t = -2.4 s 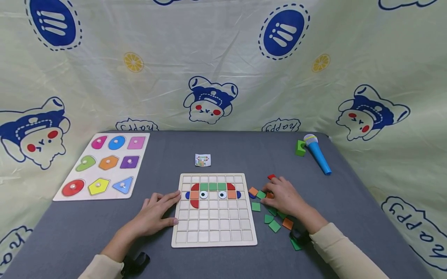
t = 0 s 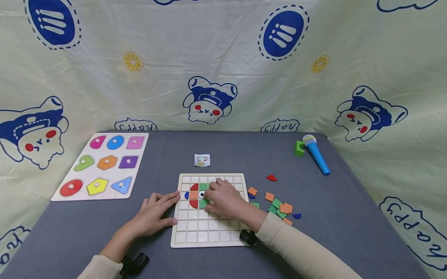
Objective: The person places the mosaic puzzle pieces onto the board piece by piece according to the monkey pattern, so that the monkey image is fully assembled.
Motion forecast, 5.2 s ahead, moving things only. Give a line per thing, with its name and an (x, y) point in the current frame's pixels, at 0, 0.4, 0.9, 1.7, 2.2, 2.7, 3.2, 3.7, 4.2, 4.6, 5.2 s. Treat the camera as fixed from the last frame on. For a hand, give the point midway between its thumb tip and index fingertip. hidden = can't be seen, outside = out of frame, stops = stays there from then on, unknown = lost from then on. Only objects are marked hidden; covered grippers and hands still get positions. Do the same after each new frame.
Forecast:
green square tile: (274, 226) (274, 226) (274, 226) (274, 226) (274, 226) (274, 226) (273, 225) (266, 220) (235, 209) (224, 204) (222, 203)
right hand: (213, 203) (211, 203) (213, 202) (231, 197) (267, 205) (281, 228) (281, 227) (273, 220) (245, 209) (234, 202) (232, 202)

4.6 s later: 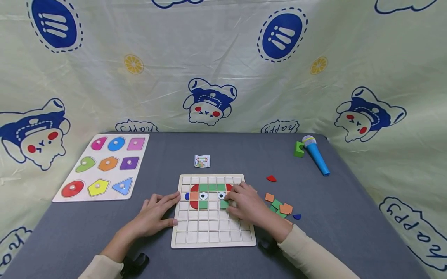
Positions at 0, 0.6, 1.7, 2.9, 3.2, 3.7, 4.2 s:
red quarter-circle tile: (272, 179) (272, 179) (272, 179) (271, 178) (270, 180) (268, 180) (248, 192)
right hand: (234, 203) (232, 203) (238, 199) (278, 179) (276, 180) (272, 181) (253, 194)

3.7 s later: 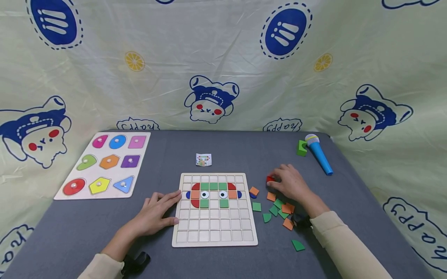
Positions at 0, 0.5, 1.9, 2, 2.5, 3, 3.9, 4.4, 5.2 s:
red quarter-circle tile: (270, 179) (250, 192) (233, 202) stops
green quarter-circle tile: (267, 218) (267, 218) (267, 218) (267, 218) (267, 218) (267, 218) (267, 218) (263, 223) (262, 225)
right hand: (274, 180) (255, 193) (239, 203) (239, 202) (239, 203) (257, 202) (277, 215) (275, 226) (270, 227)

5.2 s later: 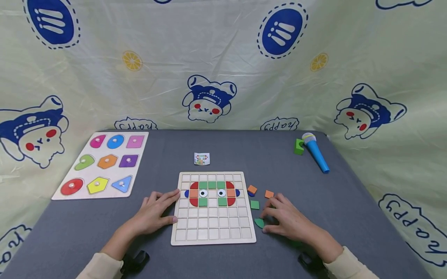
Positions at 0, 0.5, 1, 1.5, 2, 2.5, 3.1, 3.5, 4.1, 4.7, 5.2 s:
green quarter-circle tile: (260, 223) (259, 223) (262, 228) (256, 222) (208, 211) (194, 211) stops
right hand: (268, 224) (267, 222) (268, 226) (263, 221) (218, 209) (205, 209) (204, 210) (204, 210) (232, 204) (261, 190) (262, 190)

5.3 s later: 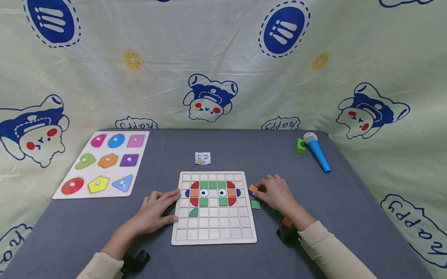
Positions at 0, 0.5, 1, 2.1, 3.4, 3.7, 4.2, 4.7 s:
orange square tile: (254, 189) (244, 191) (214, 209) (203, 211) stops
right hand: (263, 190) (252, 192) (225, 207) (214, 209) (269, 190) (274, 193) stops

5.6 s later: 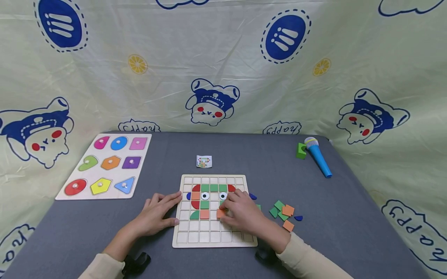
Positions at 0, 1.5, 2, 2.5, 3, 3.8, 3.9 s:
green square tile: (259, 207) (259, 207) (259, 207) (257, 208) (257, 209) (237, 206) (230, 209)
right hand: (229, 213) (231, 209) (256, 206) (264, 208) (266, 208) (247, 208) (240, 210)

